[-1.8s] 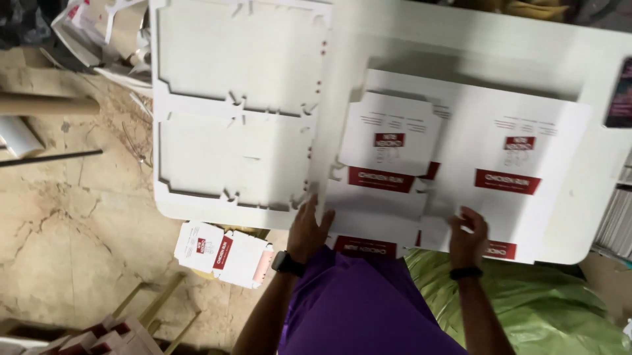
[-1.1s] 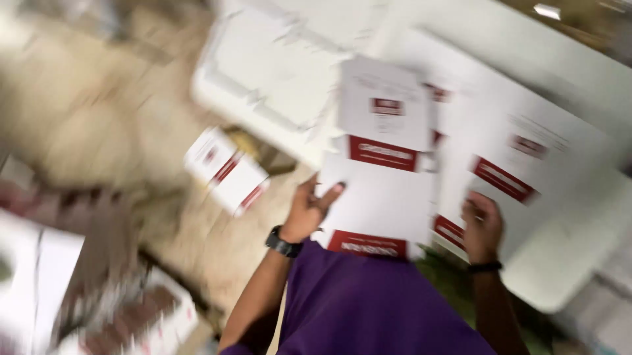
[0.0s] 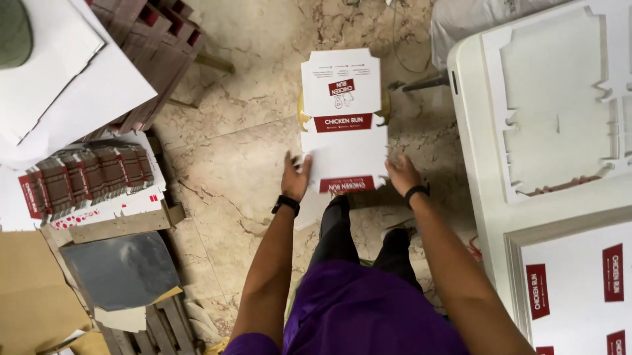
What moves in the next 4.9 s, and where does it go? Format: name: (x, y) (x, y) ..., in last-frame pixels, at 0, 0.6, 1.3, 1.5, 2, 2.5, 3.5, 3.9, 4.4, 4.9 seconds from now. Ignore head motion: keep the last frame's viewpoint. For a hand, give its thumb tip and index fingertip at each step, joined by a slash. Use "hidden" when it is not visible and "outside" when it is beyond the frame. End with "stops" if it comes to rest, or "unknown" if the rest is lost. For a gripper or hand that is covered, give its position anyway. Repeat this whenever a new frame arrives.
batch of large printed Chicken Run sheets: (578, 286) (578, 286) (566, 272) (560, 266) (561, 271) (569, 278) (575, 280) (588, 291) (567, 303) outside
left hand: (309, 156)/(292, 158) (397, 219)/(396, 217) (506, 228)/(505, 209) (499, 221)/(493, 203) (516, 224)/(500, 207) (548, 250)/(527, 228) (582, 265)/(560, 236) outside (585, 313)/(572, 292) outside
right hand: (383, 164)/(395, 163) (467, 352)/(462, 350) outside outside outside outside outside outside outside outside

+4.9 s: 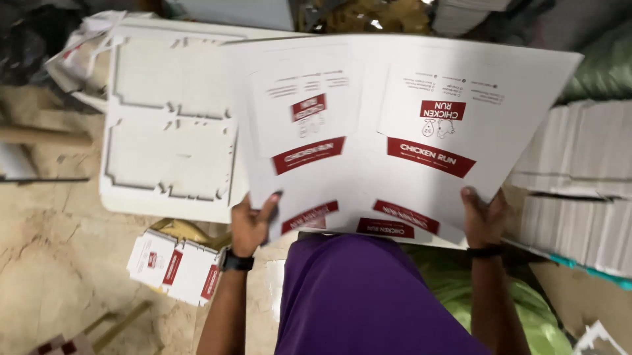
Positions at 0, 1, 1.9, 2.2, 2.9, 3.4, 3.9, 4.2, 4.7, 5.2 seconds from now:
batch of large printed Chicken Run sheets: (370, 146) (355, 158) (333, 156) (335, 157) (335, 155) (334, 154) (328, 156) stops
left hand: (276, 194)/(269, 197) (260, 186)/(247, 174) (353, 227)/(349, 228) (353, 224)/(351, 232) (349, 231)/(352, 235) (349, 236)/(351, 239) (355, 228)/(349, 241) (373, 234)/(368, 229) (368, 236)/(401, 196) (380, 240)/(401, 195)
right hand: (461, 177)/(474, 180) (430, 191)/(445, 182) (398, 204)/(409, 208) (394, 211)/(396, 199) (359, 222)/(343, 181) (360, 220)/(343, 179) (399, 249)/(398, 256) (394, 245)/(380, 253) (388, 246)/(369, 255) (390, 246)/(372, 255)

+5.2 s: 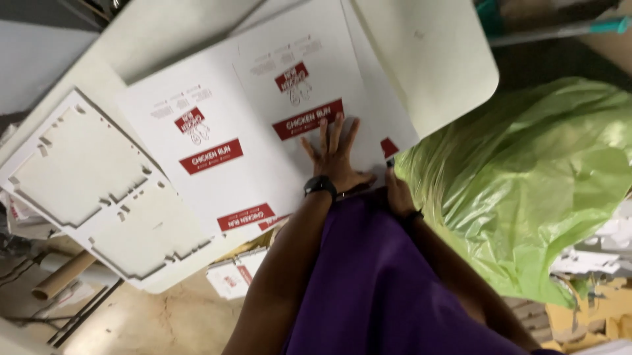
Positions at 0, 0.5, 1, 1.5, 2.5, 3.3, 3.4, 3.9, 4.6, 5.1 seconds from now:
left hand: (369, 178)/(357, 120) (363, 178)/(356, 121) (358, 176)/(358, 121) (368, 175)/(360, 122) (357, 174)/(349, 120) (340, 61)/(271, 45) (343, 59)/(271, 41) (340, 56)/(272, 37) (342, 90)/(291, 57) (348, 101)/(297, 65)
right hand: (388, 168)/(380, 181) (382, 168)/(379, 195) (362, 169)/(376, 187) (363, 172)/(374, 188) (374, 148)/(392, 144) (340, 41)/(348, 35) (342, 42)/(349, 37) (329, 28)/(342, 14) (334, 52)/(331, 39) (339, 44)/(340, 79)

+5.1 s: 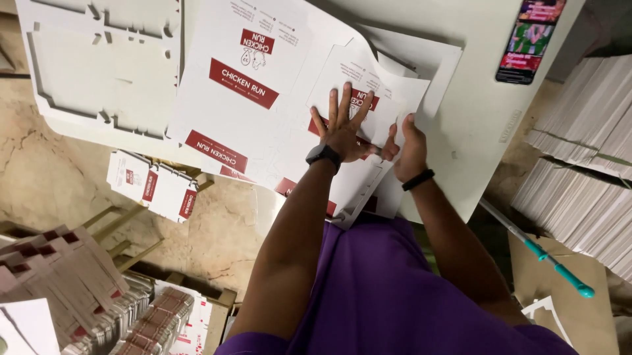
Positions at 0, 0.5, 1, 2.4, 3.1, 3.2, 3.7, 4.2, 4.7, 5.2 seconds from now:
batch of large printed Chicken Run sheets: (291, 106) (289, 102) (286, 112) (251, 99) (252, 93) (250, 92) (218, 122) (276, 107) (287, 112) (297, 129)
left hand: (378, 152)/(372, 94) (377, 150)/(373, 92) (349, 60)/(348, 9) (267, 117)/(255, 125) (259, 97)/(242, 108) (269, 91)/(255, 96) (240, 148)/(219, 136) (272, 123)/(260, 118) (250, 173)/(254, 181) (272, 193)/(273, 198)
right hand: (413, 113)/(389, 133) (436, 113)/(410, 133) (377, 121)/(373, 117) (296, 124)/(299, 142) (302, 125)/(297, 139) (295, 136)/(293, 153) (278, 157)/(295, 171) (269, 154)/(281, 174) (275, 163)/(284, 181) (285, 198)/(304, 212)

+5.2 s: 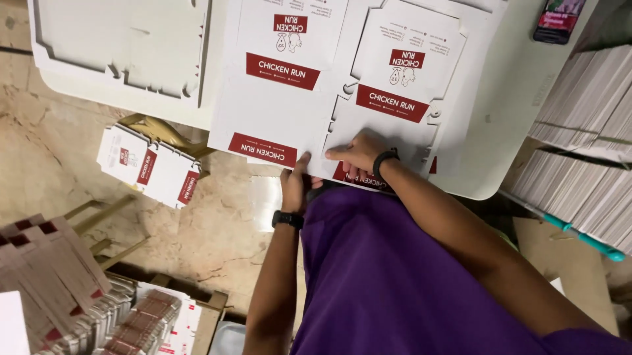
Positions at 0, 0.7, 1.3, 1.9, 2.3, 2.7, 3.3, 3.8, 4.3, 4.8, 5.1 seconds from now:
batch of large printed Chicken Run sheets: (337, 87) (333, 86) (335, 85) (334, 85) (334, 85) (337, 84) (332, 86) (330, 79) (333, 83) (361, 87) (371, 90)
left hand: (309, 155)/(304, 164) (327, 165)/(310, 172) (338, 171)/(335, 174) (326, 178)/(319, 182) (303, 155)/(314, 171) (314, 157)/(317, 187) (319, 159)/(318, 186) (303, 152)/(310, 178) (351, 170)/(343, 181) (420, 191)/(447, 171) (391, 194)/(432, 157)
right hand: (328, 156)/(345, 173) (324, 155)/(337, 164) (325, 171)/(347, 177) (325, 169)/(345, 176) (324, 170)/(346, 175) (331, 168)/(347, 175) (337, 164)/(348, 173) (336, 166)/(348, 168) (412, 179)/(420, 180) (420, 186)/(430, 185) (405, 173)/(416, 174)

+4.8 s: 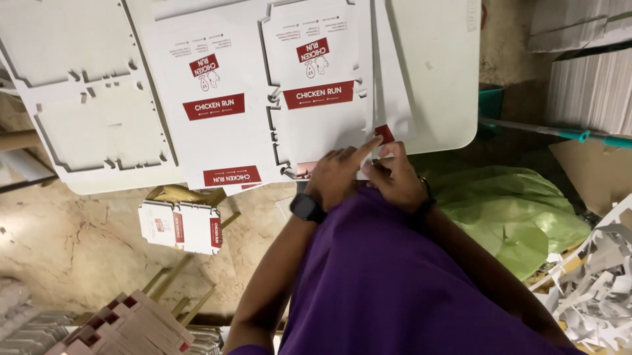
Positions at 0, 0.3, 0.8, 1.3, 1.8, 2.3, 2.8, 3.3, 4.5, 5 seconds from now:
batch of large printed Chicken Run sheets: (263, 101) (262, 101) (252, 109) (255, 100) (254, 102) outside outside outside outside (319, 76)
bunch of die-cut Chicken Run box blanks: (320, 96) (317, 95) (317, 91) (464, 97) (545, 150) (242, 169) (175, 261) (164, 251) (177, 231) (177, 231)
left hand: (368, 168)/(378, 139) (335, 181)/(346, 134) (293, 174)/(268, 116) (346, 192)/(337, 127) (326, 192)/(328, 174) (194, 289)/(210, 252) (164, 318)/(172, 309) (151, 290)/(161, 284) (197, 188)/(196, 183) (214, 179)/(200, 174)
right hand: (371, 163)/(383, 157) (362, 154)/(380, 150) (350, 137)/(357, 155) (498, 162)/(495, 156) (570, 206)/(604, 189) (332, 211)/(316, 184) (181, 266)/(180, 249) (155, 263)/(157, 244) (311, 174)/(315, 170) (276, 70)/(287, 49)

